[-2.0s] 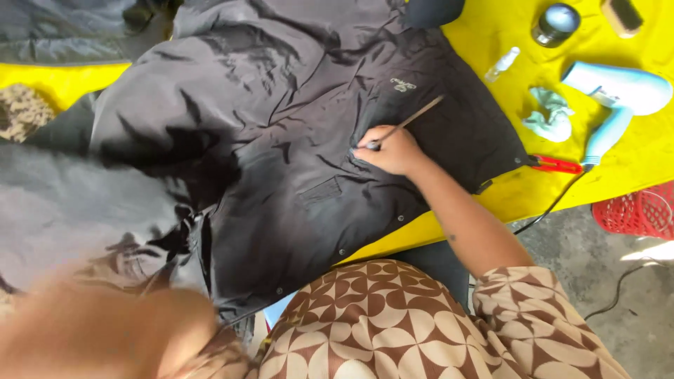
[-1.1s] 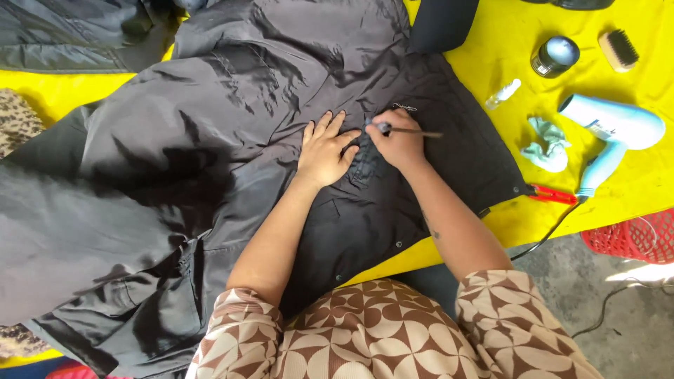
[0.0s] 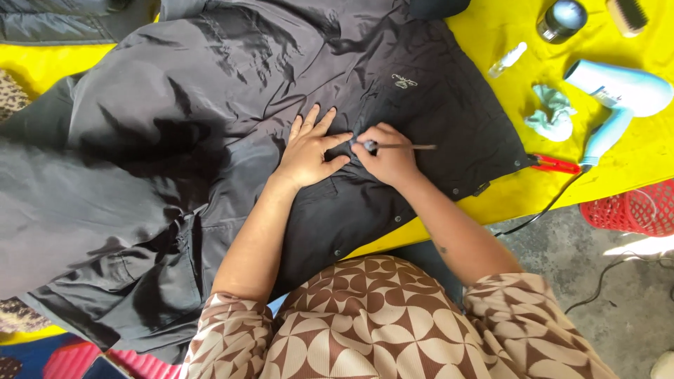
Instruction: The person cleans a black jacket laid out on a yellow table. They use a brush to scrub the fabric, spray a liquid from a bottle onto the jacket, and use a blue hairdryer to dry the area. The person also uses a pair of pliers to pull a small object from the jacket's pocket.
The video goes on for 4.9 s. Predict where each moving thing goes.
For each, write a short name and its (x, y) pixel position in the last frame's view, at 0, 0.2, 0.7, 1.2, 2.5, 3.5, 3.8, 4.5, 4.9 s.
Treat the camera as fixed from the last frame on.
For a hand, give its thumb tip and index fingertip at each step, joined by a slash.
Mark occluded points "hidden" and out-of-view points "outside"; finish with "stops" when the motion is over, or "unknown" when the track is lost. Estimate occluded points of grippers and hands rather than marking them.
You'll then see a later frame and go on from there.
wooden stick with blue cloth tip: (396, 146) (407, 135) (384, 131) (392, 126) (413, 108) (395, 117) (387, 141) (381, 117) (388, 137)
right hand: (358, 144)/(360, 140) (359, 166)/(359, 159) (364, 134)/(365, 127) (371, 125)/(372, 120) (360, 126)/(368, 117) (358, 130)/(363, 123) (354, 152)/(357, 140) (355, 121)/(358, 112) (352, 147)/(355, 139)

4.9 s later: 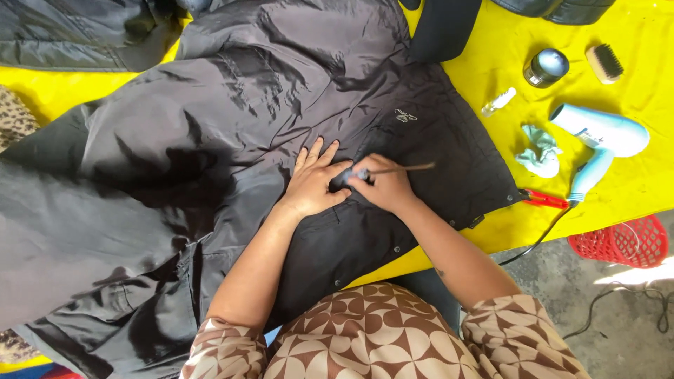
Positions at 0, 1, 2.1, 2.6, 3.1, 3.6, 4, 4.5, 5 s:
wooden stick with blue cloth tip: (388, 171) (386, 167) (419, 131) (429, 112) (433, 113) (412, 128) (421, 132) (413, 149) (400, 173)
left hand: (347, 195)/(349, 163) (347, 196)/(346, 162) (347, 195)/(350, 163) (347, 194)/(354, 170) stops
right hand: (353, 178)/(356, 171) (350, 175)/(355, 168) (367, 142)/(373, 133) (380, 125)/(385, 119) (385, 123)/(389, 118) (384, 135)/(391, 127) (385, 140)/(390, 133) (374, 161)/(380, 154) (360, 182)/(367, 174)

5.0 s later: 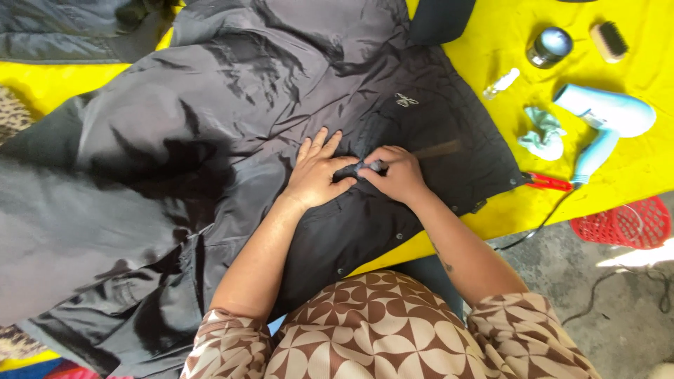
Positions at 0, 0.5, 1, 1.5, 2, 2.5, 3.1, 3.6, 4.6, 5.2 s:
wooden stick with blue cloth tip: (402, 158) (415, 150) (416, 146) (446, 97) (419, 140) (435, 151) (419, 154) (422, 148) (405, 127) (402, 131)
left hand: (353, 182)/(356, 161) (353, 182)/(355, 159) (352, 183)/(354, 159) (349, 188)/(349, 162) (259, 225)/(232, 202) (249, 202)/(221, 174) (269, 199)/(257, 176) (324, 177)/(325, 171) (323, 175)/(321, 176) (322, 173)/(320, 179)
right hand: (362, 168)/(368, 160) (369, 163)/(374, 155) (369, 149)/(375, 143) (392, 115)/(395, 111) (385, 140)/(392, 135) (386, 156)/(391, 149) (374, 160)/(379, 154) (372, 153)/(378, 148) (395, 145)/(395, 149) (515, 183)/(516, 166)

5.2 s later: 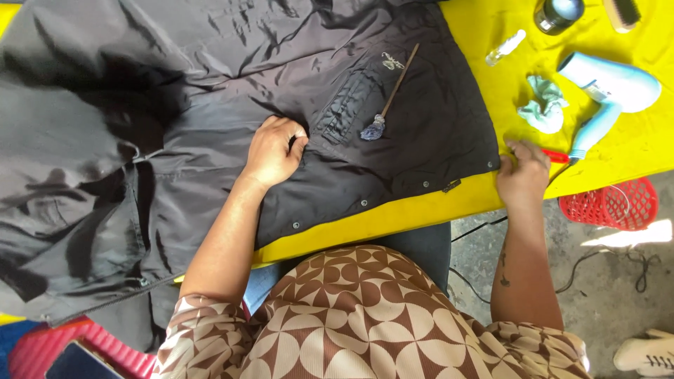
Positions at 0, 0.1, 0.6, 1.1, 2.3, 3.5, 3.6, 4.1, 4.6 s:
red thread snips: (554, 156) (546, 158) (533, 158) (374, 147) (327, 149) (327, 151) (329, 151) (330, 151) (353, 147)
left hand: (302, 139)/(300, 144) (302, 138)/(299, 144) (302, 135)/(298, 142) (303, 136)/(297, 140) (302, 137)/(295, 144) (306, 139)/(301, 142) (305, 138)/(301, 143) (285, 122)/(287, 130) (260, 105)/(270, 113)
right hand: (507, 158)/(510, 139) (509, 156)/(517, 138) (528, 155)/(530, 148) (362, 152)/(368, 122) (318, 156)/(310, 138) (319, 152)/(310, 139) (319, 153)/(311, 138) (320, 151)/(315, 138) (339, 143)/(337, 136)

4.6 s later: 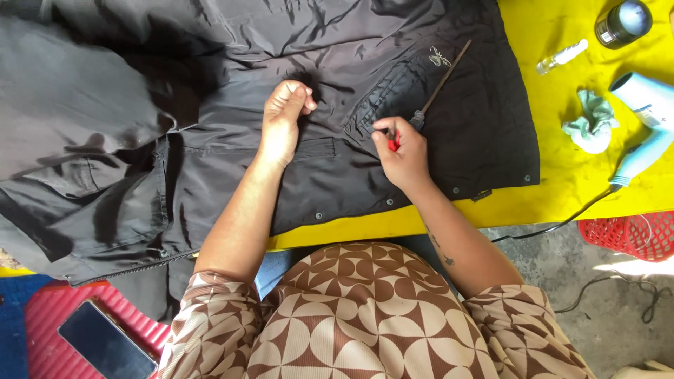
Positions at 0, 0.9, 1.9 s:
wooden stick with blue cloth tip: (440, 85) (440, 85) (466, 69)
red thread snips: (391, 141) (528, 130) (524, 138)
left hand: (301, 87)/(310, 95) (352, 120)/(341, 125) (348, 129)/(339, 129)
right hand: (376, 136)/(375, 128) (521, 125)/(548, 112) (427, 124)/(449, 89)

